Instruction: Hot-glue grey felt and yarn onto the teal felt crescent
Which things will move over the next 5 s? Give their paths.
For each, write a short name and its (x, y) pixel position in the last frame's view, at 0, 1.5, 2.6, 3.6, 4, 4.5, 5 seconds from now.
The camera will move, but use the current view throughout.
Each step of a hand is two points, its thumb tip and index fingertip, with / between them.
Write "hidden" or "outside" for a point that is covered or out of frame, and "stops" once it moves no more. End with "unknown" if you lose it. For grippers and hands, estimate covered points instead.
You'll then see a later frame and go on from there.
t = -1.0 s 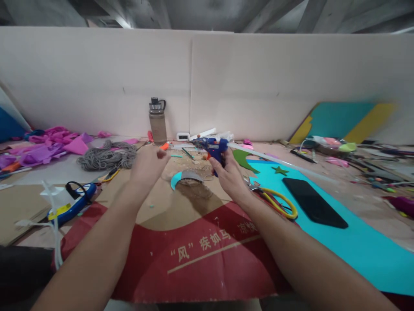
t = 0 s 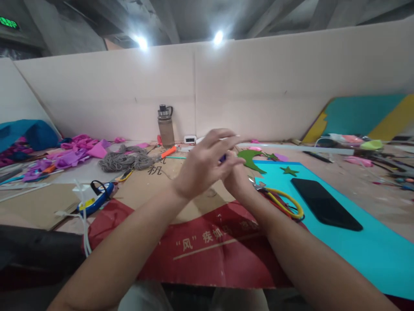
blue hot glue gun: (223, 158) (216, 150) (211, 156) stops
left hand: (238, 158)/(242, 142) (184, 153)/(180, 155) stops
right hand: (214, 156)/(211, 153) (211, 160)/(211, 157) (208, 166)/(209, 168) (208, 166)/(208, 162) (208, 167)/(208, 165) (209, 166)/(209, 159) (208, 166)/(209, 159)

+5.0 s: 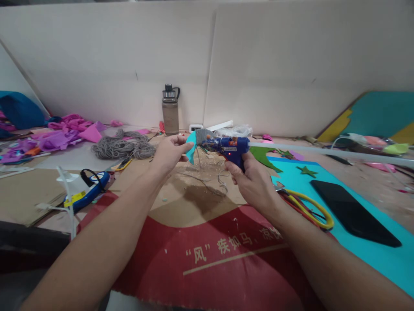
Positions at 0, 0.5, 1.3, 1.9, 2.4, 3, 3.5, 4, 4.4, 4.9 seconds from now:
blue hot glue gun: (233, 148) (234, 147) (233, 147) (236, 146) (233, 147) (235, 147) (234, 148) (232, 149) (243, 148) hidden
right hand: (227, 161)/(226, 151) (228, 160)/(227, 150) (228, 160)/(227, 152) (231, 159)/(229, 154) (228, 161)/(226, 153) (229, 159)/(231, 159) (228, 158)/(230, 160) (228, 161)/(229, 153) (238, 151)/(239, 155) unknown

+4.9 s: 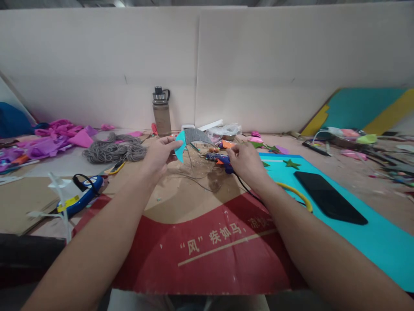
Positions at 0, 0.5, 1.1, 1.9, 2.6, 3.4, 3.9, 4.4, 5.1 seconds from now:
teal crescent wrapped in grey yarn: (189, 136) (196, 145) (199, 152) (203, 158) (209, 161) (210, 161) (213, 162) stops
left hand: (186, 143)/(180, 143) (191, 151)/(186, 151) (193, 155)/(189, 155) (204, 161)/(200, 161) (210, 163)/(206, 162) (211, 165)/(203, 163) stops

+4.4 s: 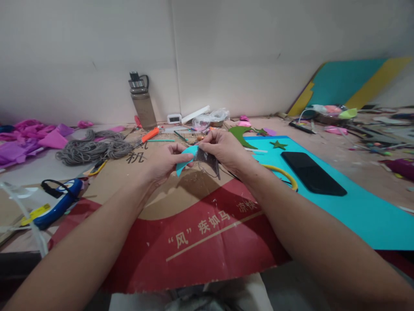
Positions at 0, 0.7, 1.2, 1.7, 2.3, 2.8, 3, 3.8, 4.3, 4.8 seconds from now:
teal crescent wrapped in grey yarn: (198, 153) (198, 154) (201, 153) (200, 153) (196, 157) (196, 158) (197, 158) (199, 160) (197, 161) (200, 160)
left hand: (196, 156)/(189, 157) (195, 158)/(186, 156) (195, 157)/(191, 157) (199, 157)/(195, 161) (192, 161)/(191, 161) (194, 158)/(193, 161) (195, 157)/(192, 161) (197, 161)/(195, 154) (197, 163)/(194, 163) (197, 163)/(195, 166)
right hand: (198, 146)/(205, 145) (198, 144)/(205, 145) (199, 143)/(205, 145) (200, 143)/(205, 145) (197, 152)/(200, 154) (197, 151)/(201, 153) (197, 149)/(201, 151) (196, 150)/(202, 151) stops

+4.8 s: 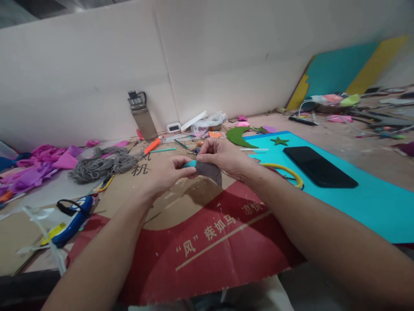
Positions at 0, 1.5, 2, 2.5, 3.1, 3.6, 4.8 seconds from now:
teal crescent wrapped in grey yarn: (201, 167) (160, 145) (159, 142) (162, 144) (162, 147) (163, 148) (166, 148)
blue hot glue gun: hidden (208, 146) (206, 148) (208, 142) (209, 135) (209, 141) (203, 144)
left hand: (197, 170)/(196, 173) (158, 148)/(160, 146) (156, 146)/(156, 146) (159, 150)/(159, 148) (159, 153)/(159, 151) (162, 154)/(161, 154) (164, 154)/(163, 154)
right hand: (195, 158)/(203, 156) (187, 183)/(184, 187) (207, 143)/(208, 152) unknown

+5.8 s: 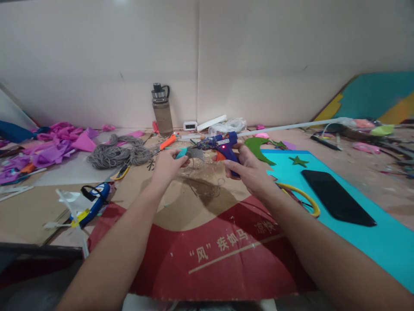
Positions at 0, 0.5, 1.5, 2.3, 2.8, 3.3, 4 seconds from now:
right hand: (224, 161)/(228, 150) (221, 163)/(223, 151) (222, 163)/(224, 150) (223, 162)/(224, 147) (223, 163)/(223, 148) (224, 163)/(223, 144) (225, 161)/(224, 142)

